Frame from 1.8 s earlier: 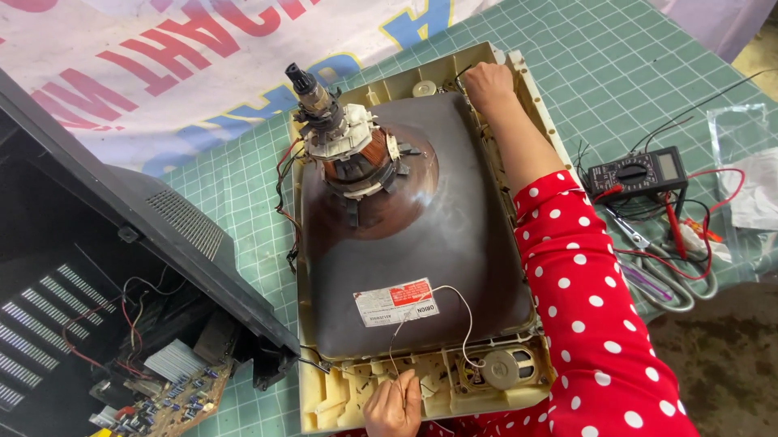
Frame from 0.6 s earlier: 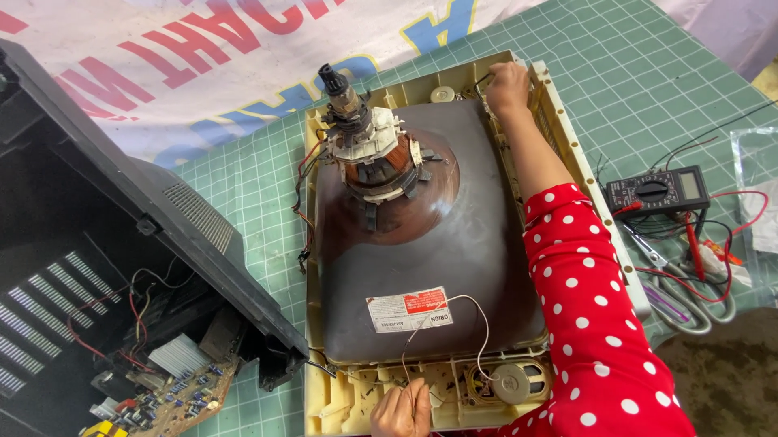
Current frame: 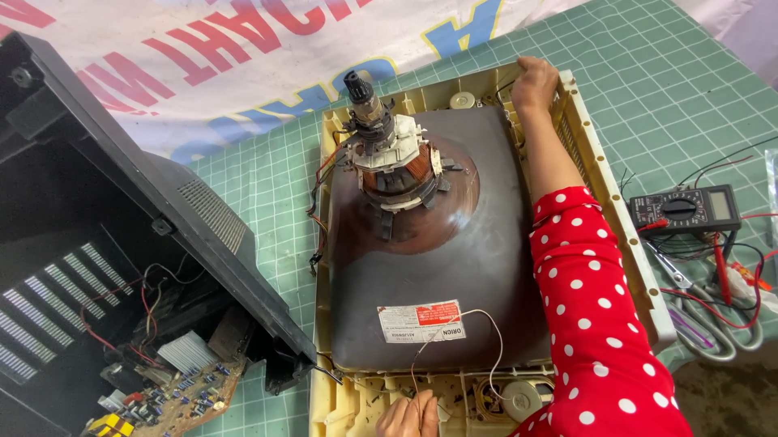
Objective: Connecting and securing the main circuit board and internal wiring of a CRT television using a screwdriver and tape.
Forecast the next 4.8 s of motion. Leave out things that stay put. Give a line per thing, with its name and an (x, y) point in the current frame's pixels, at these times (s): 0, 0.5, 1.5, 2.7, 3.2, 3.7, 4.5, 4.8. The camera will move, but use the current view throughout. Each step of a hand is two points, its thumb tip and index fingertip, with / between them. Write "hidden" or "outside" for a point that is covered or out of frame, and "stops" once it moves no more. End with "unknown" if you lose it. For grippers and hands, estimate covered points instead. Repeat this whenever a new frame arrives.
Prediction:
white speaker wire: (479, 312) (482, 321) (494, 376) (495, 378) (489, 379) (485, 366) outside outside
thin blue-black wire: (504, 87) (506, 92) (588, 187) (595, 232) (691, 286) (621, 340) (613, 374) (605, 373)
left hand: (432, 398)/(429, 392) (431, 399)/(427, 393) (427, 410)/(428, 413) (431, 412)/(429, 411) (432, 417)/(431, 411) (430, 413)/(428, 408) outside outside
right hand: (529, 74)/(517, 57) (524, 85)/(517, 78) (598, 188)/(612, 211) (581, 271)/(600, 256) (638, 329)/(627, 280) (656, 390)/(645, 342) (636, 402)/(621, 382) (592, 425)/(582, 412)

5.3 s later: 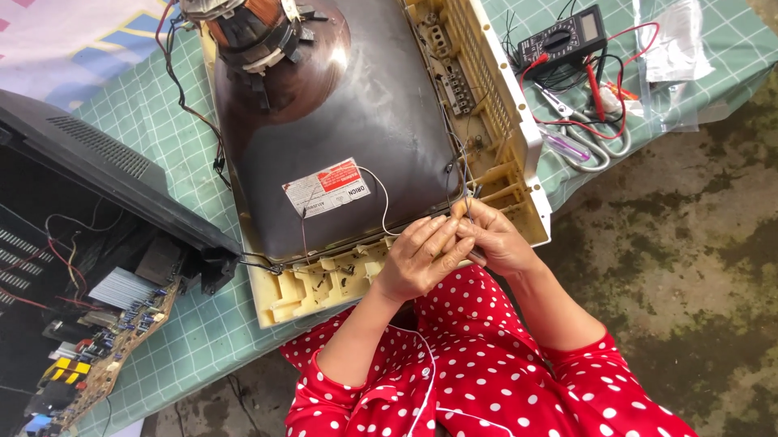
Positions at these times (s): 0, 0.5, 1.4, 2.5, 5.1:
white speaker wire: (372, 174) (372, 174) (372, 174) (372, 174) (335, 193)
thin blue-black wire: (463, 176) (460, 175) (507, 181) (480, 143) (480, 143)
left hand: (450, 236)/(477, 239) (440, 231)/(442, 224) (433, 218)/(440, 199) (426, 220)/(437, 225) (157, 362)/(127, 375)
right hand: (456, 222)/(453, 220) (471, 206)/(458, 208) (563, 162)/(539, 174) (452, 244)/(463, 198) (445, 197)/(448, 197)

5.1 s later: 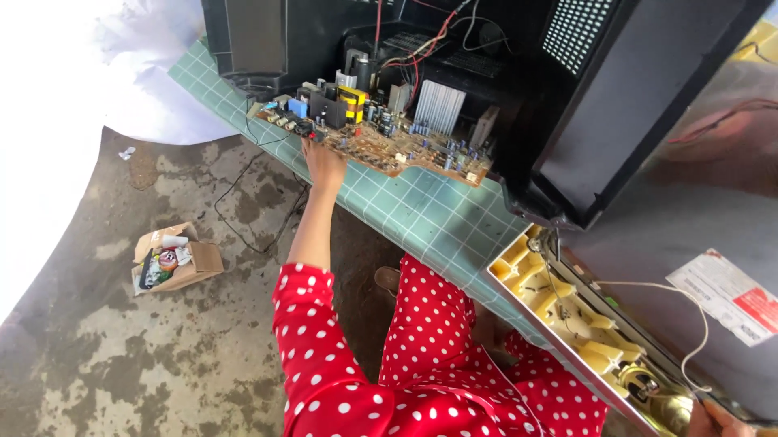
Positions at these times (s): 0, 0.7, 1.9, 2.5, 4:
black electrical tape roll: hidden (543, 318) (660, 413) (667, 429) outside
white speaker wire: (686, 294) (714, 320) outside outside outside
left hand: (338, 154)/(316, 135) (537, 332)/(535, 311) (644, 436)/(665, 414) outside/(668, 425) outside/(697, 416)
right hand: (716, 398)/(724, 404) (710, 422)/(710, 428) outside outside outside

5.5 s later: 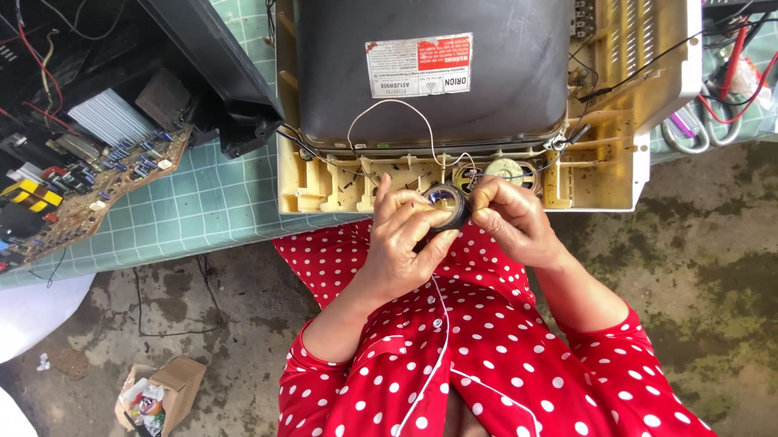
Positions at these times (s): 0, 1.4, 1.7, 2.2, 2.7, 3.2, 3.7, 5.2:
black electrical tape roll: (444, 208) (459, 233) (460, 218) (454, 215) (449, 214) (480, 205) (567, 198) (677, 204)
left hand: (456, 230)/(448, 217) (447, 228)/(456, 230) (443, 219)/(448, 203) (435, 211)/(440, 214) (434, 215)/(434, 217) (466, 233)/(461, 226) (566, 225)/(569, 212) (567, 81)/(572, 74)
right hand: (473, 215)/(476, 217) (484, 230)/(482, 227) (478, 214)/(479, 216) (460, 227)/(464, 204) (445, 231)/(457, 186) (471, 226)/(466, 208) (562, 223)/(559, 214) (703, 212)/(693, 206)

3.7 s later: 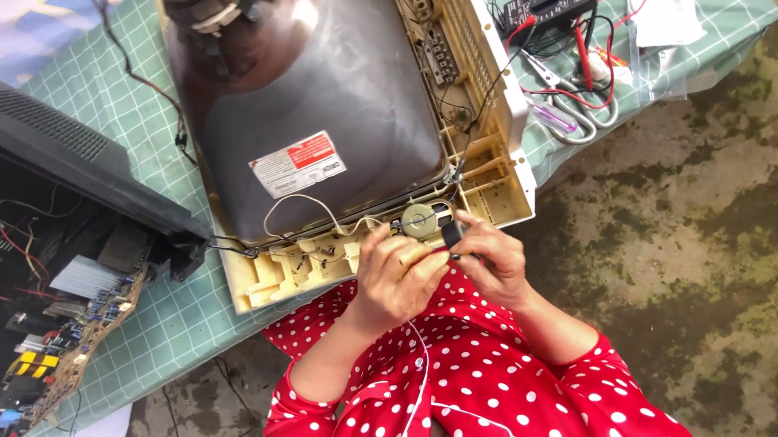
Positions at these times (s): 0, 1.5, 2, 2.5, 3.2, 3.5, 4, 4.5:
black electrical tape roll: (452, 235) (563, 205) (560, 208) (547, 210) (543, 226) (552, 233) (542, 226) (477, 276)
thin blue-black wire: (494, 87) (494, 87) (473, 107) (431, 111) (385, 122) (457, 128) (412, 97) (399, 155)
left hand: (447, 265)/(445, 253) (459, 119)/(463, 111) (459, 80)/(453, 77) (411, 99)/(420, 83) (398, 184)/(420, 155) (480, 187)/(467, 141) (423, 127)/(434, 138) (405, 246)/(428, 241)
right hand: (454, 259)/(451, 251) (583, 207)/(580, 201) (579, 208)/(577, 203) (567, 209)/(565, 206) (559, 225)/(555, 223) (566, 233)/(561, 230) (555, 224)/(551, 223) (497, 258)/(488, 266)

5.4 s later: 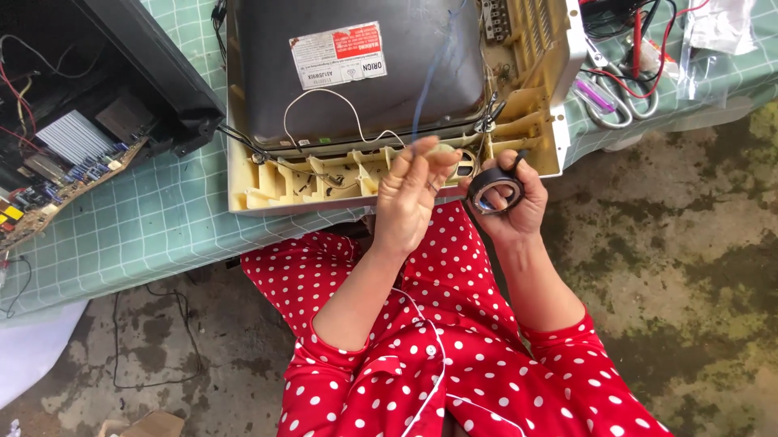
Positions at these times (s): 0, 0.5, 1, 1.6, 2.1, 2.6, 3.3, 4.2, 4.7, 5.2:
black electrical tape roll: (495, 192) (475, 188) (484, 181) (492, 178) (503, 174) (502, 175) (506, 182) (468, 213) (471, 208) hidden
thin blue-black wire: (427, 85) (403, 70) (427, 92) (436, 86) (442, 91) (445, 93) (444, 97) stops
left hand: (421, 163)/(435, 140) (405, 142)/(413, 123) (431, 163)/(390, 127) (455, 173)/(454, 167) (458, 180)/(455, 172) (462, 177)/(464, 175) (453, 179)/(457, 184) (459, 185)/(461, 192) (465, 190)/(466, 194) (476, 196)/(462, 199)
right hand: (520, 165)/(511, 168) (493, 159)/(484, 164) (498, 151)/(489, 158) (511, 149)/(503, 156) (525, 146)/(513, 153) (523, 145)/(513, 151) (525, 152)/(516, 159) (469, 189)/(466, 195) (470, 190)/(472, 196) (466, 197)/(469, 201)

